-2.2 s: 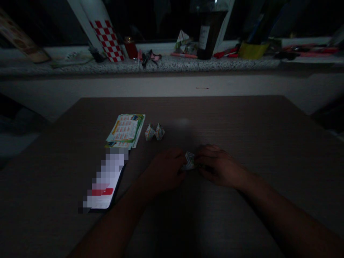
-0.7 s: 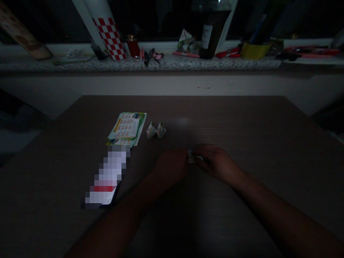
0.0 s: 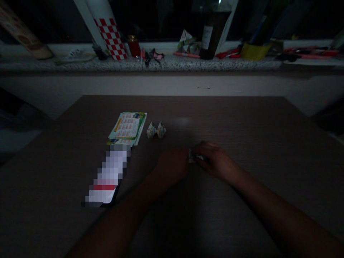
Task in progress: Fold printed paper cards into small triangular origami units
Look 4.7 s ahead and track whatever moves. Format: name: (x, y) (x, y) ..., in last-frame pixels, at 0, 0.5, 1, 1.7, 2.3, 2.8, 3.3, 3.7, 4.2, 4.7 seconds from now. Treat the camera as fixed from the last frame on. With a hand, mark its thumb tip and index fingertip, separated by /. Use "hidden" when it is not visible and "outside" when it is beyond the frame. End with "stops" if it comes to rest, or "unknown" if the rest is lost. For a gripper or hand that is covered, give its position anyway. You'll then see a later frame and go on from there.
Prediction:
left hand: (187, 160)/(186, 159) (188, 159)/(187, 159) (191, 159)/(186, 158) (190, 160)/(180, 158) (175, 163)/(172, 161) (190, 162)/(186, 157) (193, 161)/(189, 161) (197, 159)/(193, 160) stops
right hand: (196, 159)/(190, 156) (198, 160)/(192, 155) (207, 158)/(194, 153) (207, 159)/(193, 152) (207, 159)/(193, 152) (195, 162)/(190, 147) (197, 160)/(192, 150) (200, 156)/(203, 143) (204, 155)/(202, 150) (203, 156)/(200, 155)

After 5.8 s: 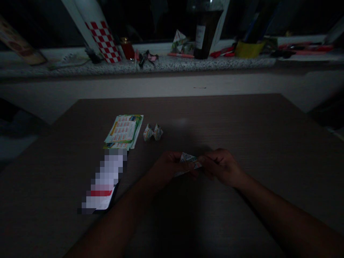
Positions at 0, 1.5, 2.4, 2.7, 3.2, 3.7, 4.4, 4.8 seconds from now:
folded printed paper card: (189, 162) (193, 169) (191, 166) (193, 163) (190, 157) (196, 151) (206, 160) (208, 160)
left hand: (198, 165)/(198, 170) (199, 171)/(200, 174) (196, 159)/(198, 162) (191, 158)/(191, 161) (190, 158)/(187, 163) (189, 155)/(181, 146) (190, 159)/(192, 156) (194, 162)/(195, 161)
right hand: (199, 159)/(209, 176) (204, 169)/(206, 172) (204, 155)/(205, 161) (206, 150)/(207, 156) (202, 153)/(204, 157) (199, 158)/(199, 161) (198, 163)/(198, 162) (200, 163)/(197, 162)

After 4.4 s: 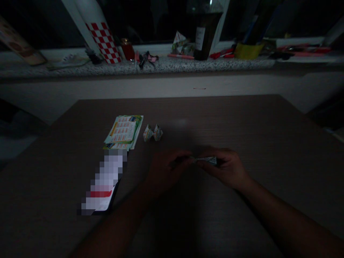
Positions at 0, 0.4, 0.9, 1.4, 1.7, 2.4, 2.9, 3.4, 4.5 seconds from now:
folded printed paper card: (206, 161) (208, 161) (206, 166) (208, 166) (207, 165) (193, 150) (191, 147) (192, 149) (201, 168)
left hand: (190, 160)/(192, 157) (194, 163)/(195, 162) (192, 169)/(191, 173) (196, 172)/(187, 180) (196, 170)/(187, 181) (182, 151)/(176, 166) (178, 146)/(178, 156) (187, 155)/(180, 156) (196, 165)/(194, 157)
right hand: (198, 164)/(198, 163) (200, 163)/(197, 163) (196, 170)/(196, 170) (197, 174)/(200, 174) (197, 174)/(201, 174) (200, 161)/(199, 141) (202, 153)/(201, 147) (202, 152)/(201, 147) (202, 162)/(198, 159)

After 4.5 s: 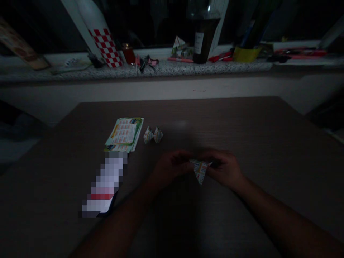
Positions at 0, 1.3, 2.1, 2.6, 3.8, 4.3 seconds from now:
folded printed paper card: (200, 170) (191, 155) (193, 161) (194, 161) (194, 161) (193, 166)
left hand: (196, 167)/(193, 158) (190, 159)/(190, 158) (191, 168)/(191, 166) (193, 165)/(190, 157) (190, 160)/(192, 160) (189, 162)/(191, 160)
right hand: (201, 164)/(198, 161) (204, 156)/(205, 141) (200, 169)/(195, 167) (201, 166)/(199, 168) (197, 164)/(196, 157) (197, 165)/(196, 164)

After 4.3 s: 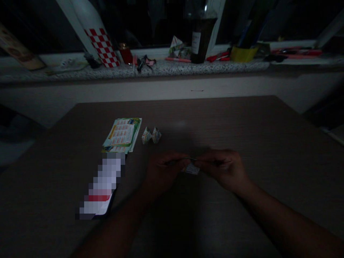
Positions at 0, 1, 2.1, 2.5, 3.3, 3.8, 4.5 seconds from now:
left hand: (188, 162)/(189, 160) (192, 169)/(190, 155) (187, 160)/(185, 159) (192, 165)/(190, 160) (194, 168)/(193, 165) (191, 160)/(189, 154) (184, 169)/(190, 164)
right hand: (195, 165)/(195, 164) (198, 160)/(195, 155) (194, 164)/(191, 157) (197, 160)/(194, 156) (198, 159)/(197, 162) (197, 158)/(195, 147) (203, 161)/(195, 159)

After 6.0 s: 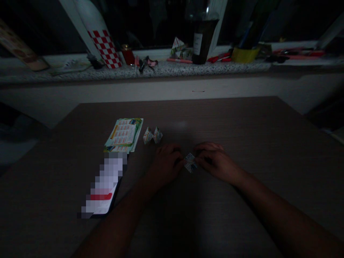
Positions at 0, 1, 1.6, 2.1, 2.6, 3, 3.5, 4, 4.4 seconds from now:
left hand: (184, 163)/(183, 161) (185, 158)/(184, 156) (186, 157)/(184, 155) (187, 157)/(184, 155) (187, 158)/(184, 155) (186, 157)/(184, 155) (188, 159)/(187, 157) (194, 163)/(190, 158) (194, 162)/(193, 163)
right hand: (197, 161)/(196, 162) (194, 156)/(197, 160) (194, 156)/(197, 161) (193, 159)/(198, 162) (194, 158)/(197, 161) (201, 158)/(202, 157) (194, 161)/(190, 156) (197, 156)/(201, 151) (195, 158)/(201, 152)

